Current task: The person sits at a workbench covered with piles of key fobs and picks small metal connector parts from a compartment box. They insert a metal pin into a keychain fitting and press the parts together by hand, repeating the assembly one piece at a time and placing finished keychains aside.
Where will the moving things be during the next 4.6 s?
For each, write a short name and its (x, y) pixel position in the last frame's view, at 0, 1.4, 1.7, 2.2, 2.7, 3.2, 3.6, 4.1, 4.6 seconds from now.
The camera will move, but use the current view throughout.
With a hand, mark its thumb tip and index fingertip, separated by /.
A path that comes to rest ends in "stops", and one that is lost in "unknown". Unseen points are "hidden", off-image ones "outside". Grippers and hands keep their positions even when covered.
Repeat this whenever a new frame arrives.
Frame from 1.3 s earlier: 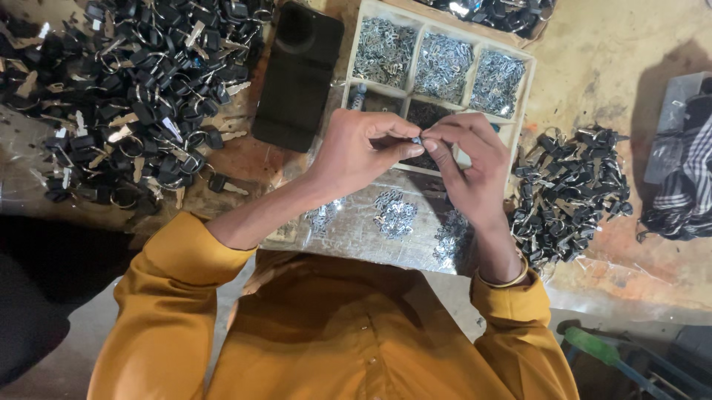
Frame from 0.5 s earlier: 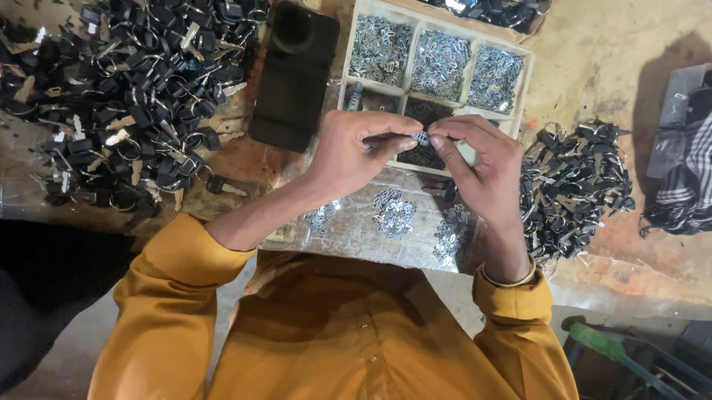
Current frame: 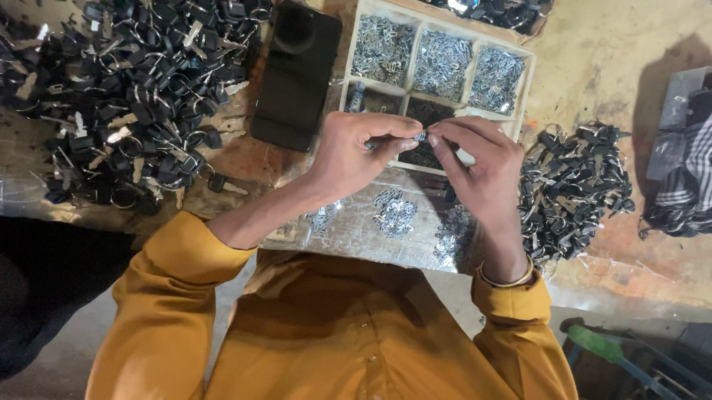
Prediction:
silver lock cylinder with blue end: (419, 137) (370, 142) (368, 142) (373, 131) (299, 222) (254, 299) (304, 295) (339, 280) (316, 269)
left hand: (406, 139)/(418, 126) (359, 150)/(363, 130) (355, 150)/(361, 131) (358, 139)/(356, 117) (283, 231)/(273, 211) (246, 309)/(239, 285) (294, 305)/(293, 286) (327, 293)/(327, 277) (304, 286)/(303, 270)
right hand: (436, 139)/(437, 129) (387, 139)/(378, 129) (384, 153)/(374, 127) (430, 229)/(434, 217) (340, 291)/(362, 283) (293, 310)/(313, 262) (339, 305)/(339, 296) (355, 289)/(364, 285) (339, 278)/(343, 255)

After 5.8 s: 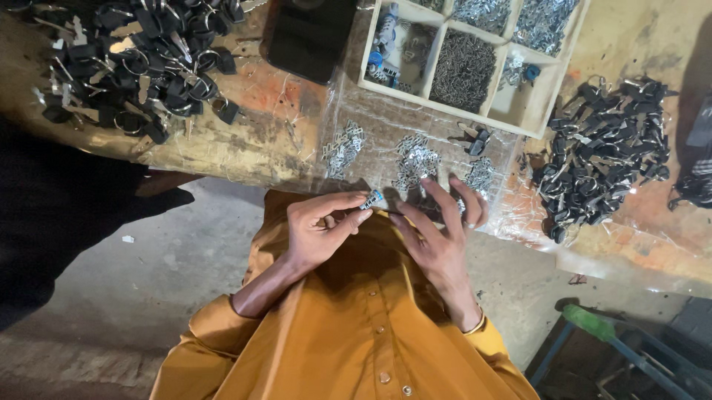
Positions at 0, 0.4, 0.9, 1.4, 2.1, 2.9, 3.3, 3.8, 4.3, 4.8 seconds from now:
silver lock cylinder with blue end: (372, 200) (385, 205) (394, 207) (401, 212) (392, 204) (375, 202) (373, 201) (372, 200) (372, 201) (326, 204)
left hand: (363, 213)/(361, 199) (376, 218)/(376, 204) (382, 218)/(385, 204) (388, 225)/(390, 210) (383, 218)/(384, 203) (365, 215)/(366, 200) (363, 213)/(362, 199) (362, 213)/(363, 198) (359, 218)/(362, 206) (315, 217)/(315, 203)
right hand: (393, 219)/(402, 206) (400, 228)/(402, 222) (402, 217)/(416, 204) (438, 214)/(455, 195) (421, 222)/(425, 215) (400, 201)/(409, 188) (396, 210)/(401, 202) (389, 225)/(391, 217) (375, 217)/(388, 213) (350, 218)/(359, 195)

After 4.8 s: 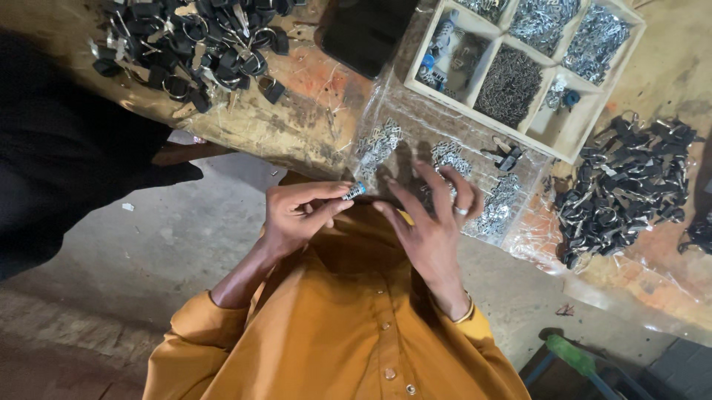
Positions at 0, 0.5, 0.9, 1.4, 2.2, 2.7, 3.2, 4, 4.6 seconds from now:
silver lock cylinder with blue end: (355, 192) (395, 198) (399, 200) (399, 202) (418, 235) (424, 219) (429, 224) hidden hidden
black-headed keys on a ring: (506, 157) (506, 157) (506, 157) (506, 157) (506, 157) (534, 228) (455, 235) hidden hidden
left hand: (342, 203)/(345, 189) (385, 211)/(387, 195) (384, 210)/(389, 200) (389, 211)/(388, 197) (414, 240)/(425, 227) (420, 218)/(433, 208) (427, 226)/(434, 215) (416, 238)/(414, 225) (418, 149)/(418, 138)
right hand: (378, 208)/(392, 187) (415, 211)/(419, 209) (398, 217)/(407, 207) (419, 220)/(421, 213) (438, 220)/(445, 208) (541, 227)/(553, 217) (448, 229)/(455, 215) unknown

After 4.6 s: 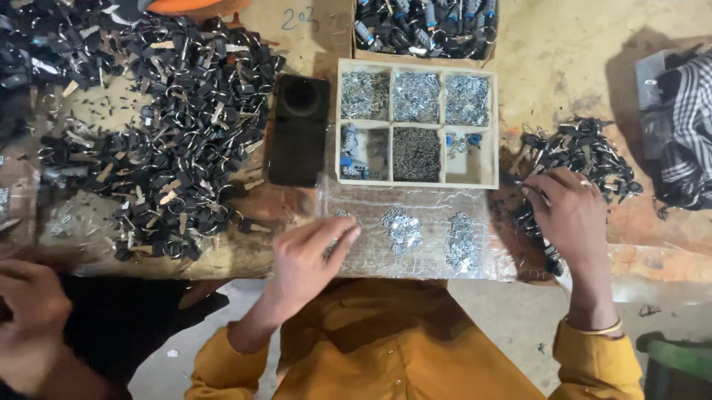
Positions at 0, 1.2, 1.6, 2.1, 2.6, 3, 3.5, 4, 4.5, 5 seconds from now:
silver lock cylinder with blue end: hidden hidden (363, 163) (406, 143) (404, 133) (415, 143) (413, 147) stops
black-headed keys on a ring: (534, 191) (448, 196) stops
left hand: (356, 233)/(351, 225) (359, 175)/(370, 177) (371, 176)/(378, 165) (405, 151)/(407, 135) (397, 143)/(398, 124) (408, 157)/(406, 142) (410, 160)/(407, 145) stops
right hand: (526, 190)/(529, 182) (442, 183)/(445, 173) (411, 165)/(415, 157) (425, 153)/(430, 145) (426, 144)/(431, 142) (428, 144)/(429, 137) (422, 146)/(424, 139) (430, 149)/(426, 139) (421, 154)/(417, 145) (421, 156)/(419, 147)

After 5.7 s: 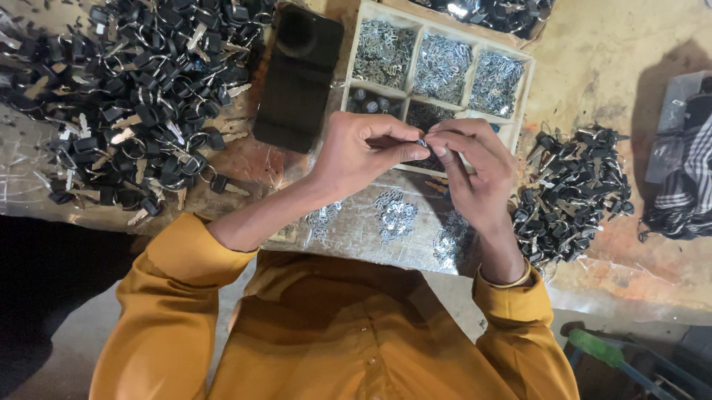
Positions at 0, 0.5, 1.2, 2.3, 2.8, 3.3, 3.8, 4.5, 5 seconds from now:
silver lock cylinder with blue end: (423, 142) (428, 134) (419, 116) (427, 137) (430, 147) (427, 150) (422, 149) (426, 149) (429, 145)
left hand: (420, 151)/(420, 136) (417, 145)/(417, 129) (409, 133)/(410, 113) (415, 149)/(420, 129) (416, 154)/(425, 136) (417, 156)/(420, 144) stops
right hand: (433, 143)/(431, 136) (445, 140)/(442, 122) (432, 144)/(435, 134) (438, 149)/(443, 139) (453, 128)/(466, 125) (438, 153)/(435, 142) (432, 157)/(431, 141) (438, 150)/(436, 139) (444, 148)/(447, 138)

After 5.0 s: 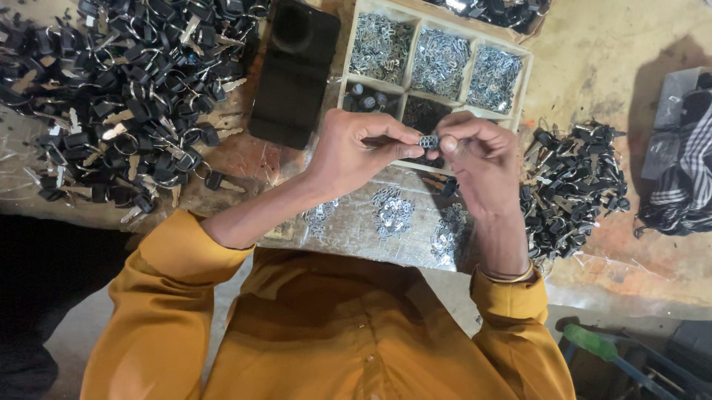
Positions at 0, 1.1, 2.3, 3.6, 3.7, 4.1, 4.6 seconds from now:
silver lock cylinder with blue end: (428, 141) (428, 144) (355, 255) (339, 254) (315, 248) (340, 255) (372, 258)
left hand: (413, 148)/(416, 137) (414, 149)/(418, 140) (346, 267)/(348, 248) (328, 264)/(325, 250) (309, 262)/(305, 248) (331, 267)/(330, 252) (366, 271)/(364, 256)
right hand: (443, 143)/(447, 134) (457, 146)/(446, 125) (403, 278)/(427, 257) (352, 261)/(350, 248) (337, 264)/(334, 247) (375, 253)/(377, 252) (383, 268)/(395, 253)

